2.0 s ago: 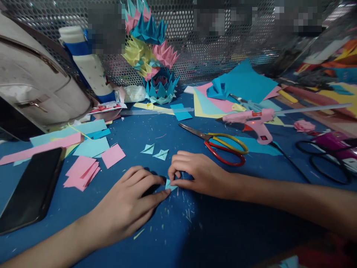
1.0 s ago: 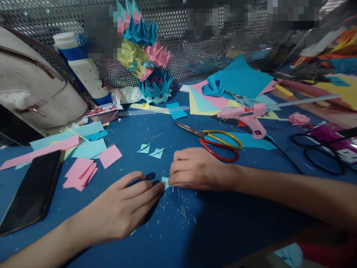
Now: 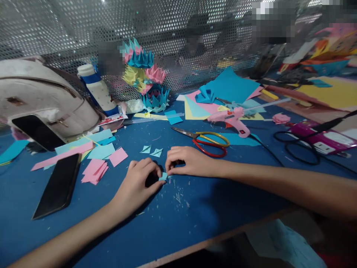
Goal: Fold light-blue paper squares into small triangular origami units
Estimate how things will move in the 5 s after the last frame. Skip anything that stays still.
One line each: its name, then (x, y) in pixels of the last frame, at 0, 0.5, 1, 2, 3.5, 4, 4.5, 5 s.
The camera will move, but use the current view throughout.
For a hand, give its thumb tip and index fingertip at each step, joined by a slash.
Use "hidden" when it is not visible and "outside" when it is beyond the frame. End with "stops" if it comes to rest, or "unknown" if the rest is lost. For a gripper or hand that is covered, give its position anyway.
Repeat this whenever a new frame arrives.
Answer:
light-blue folded origami unit: (163, 177) (165, 174) (166, 173) (164, 149) stops
light-blue paper square: (102, 151) (102, 151) (102, 151) (105, 150) (101, 147) (92, 153) (76, 165) (76, 165)
left hand: (165, 178)/(161, 178) (158, 174)/(159, 178) (162, 176)/(162, 177) (109, 152)/(107, 147) (103, 139)/(101, 132) (106, 161)/(123, 151) (130, 211)/(149, 200) (129, 219)/(151, 205)
right hand: (166, 173)/(168, 172) (167, 181)/(170, 176) (166, 176)/(170, 176) unknown

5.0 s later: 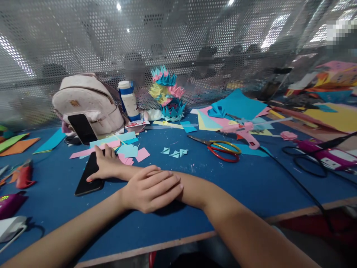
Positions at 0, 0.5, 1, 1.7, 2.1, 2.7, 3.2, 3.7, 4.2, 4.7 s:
light-blue paper square: (129, 150) (129, 150) (128, 150) (127, 150) (129, 150) (133, 146) (180, 163) (190, 161) (187, 162) (187, 163)
left hand: (168, 193)/(182, 187) (169, 193)/(181, 187) (171, 199)/(183, 196) (170, 193)/(181, 190) (171, 192)/(180, 188) (162, 175)/(175, 175) (167, 158)/(166, 153) (176, 164)/(179, 161) (180, 163)/(186, 165) (181, 167)/(185, 168)
right hand: (88, 186)/(95, 145) (88, 186)/(95, 146) (105, 133)/(107, 128) (128, 147)/(130, 143) (126, 146)/(128, 142) (132, 142)/(123, 144) (174, 163)/(170, 153) (187, 162)/(187, 162) (191, 161)/(186, 166) (190, 165)/(184, 166)

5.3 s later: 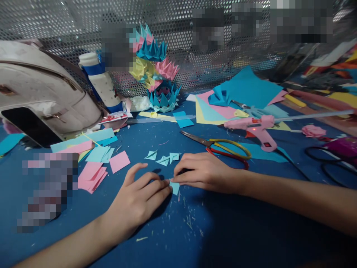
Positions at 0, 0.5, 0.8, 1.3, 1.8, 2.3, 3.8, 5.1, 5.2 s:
left hand: (166, 192)/(174, 188) (165, 193)/(174, 187) (166, 193)/(175, 188) (163, 190)/(172, 186) (165, 191)/(174, 189) (166, 196)/(174, 191) (165, 192)/(164, 184) stops
right hand: (180, 184)/(174, 182) (180, 183)/(174, 182) (180, 183)/(175, 183) (181, 183)/(174, 183) (182, 183)/(174, 184) (182, 185)/(174, 184) (179, 185)/(185, 175) (183, 185)/(183, 186) (182, 186)/(177, 185)

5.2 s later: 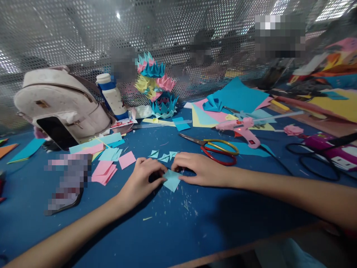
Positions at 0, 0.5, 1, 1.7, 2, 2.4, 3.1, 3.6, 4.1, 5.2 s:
left hand: (167, 175)/(167, 175) (164, 182)/(174, 182) (165, 189)/(176, 186) (168, 189)/(176, 188) (166, 204)/(176, 190) (164, 206)/(175, 190) (165, 207)/(177, 191) (171, 183)/(166, 176) (163, 174)/(162, 180) (166, 175)/(168, 179)
right hand: (180, 176)/(176, 175) (183, 180)/(174, 182) (183, 180)/(176, 183) (185, 183)/(176, 184) (179, 186)/(172, 183) (173, 187)/(163, 182) (185, 179)/(185, 180) (174, 178)/(177, 176) (177, 177)/(180, 175) (182, 181)/(174, 182)

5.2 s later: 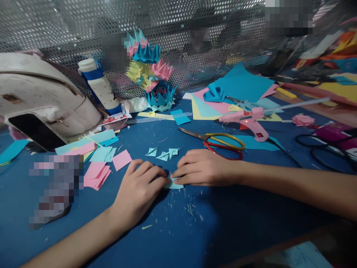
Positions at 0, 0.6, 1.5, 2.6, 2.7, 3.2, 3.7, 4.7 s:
light-blue paper square: (175, 184) (175, 183) (178, 188) stops
left hand: (166, 179)/(169, 181) (165, 183)/(169, 182) (171, 180)/(166, 186) (169, 203)/(179, 196) (169, 202)/(179, 196) (167, 197)/(177, 197) (172, 207)/(177, 198) (175, 195)/(170, 188)

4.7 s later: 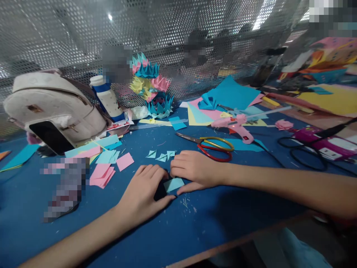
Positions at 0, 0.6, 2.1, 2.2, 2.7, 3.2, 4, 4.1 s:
light-blue paper square: (174, 185) (172, 175) (172, 187) (172, 186) (173, 186) (172, 186) stops
left hand: (172, 190)/(167, 183) (172, 180)/(165, 180) (164, 183)/(171, 187) (163, 186)/(172, 188) (163, 189)/(172, 188) (163, 189)/(173, 188) (163, 204)/(171, 190) (162, 202)/(171, 190)
right hand: (175, 191)/(176, 177) (175, 172)/(177, 175) (182, 184)/(175, 186) (181, 186)/(175, 187) (182, 190)/(176, 188) (182, 189)/(177, 188) (174, 192)/(165, 184) (173, 190)/(164, 183)

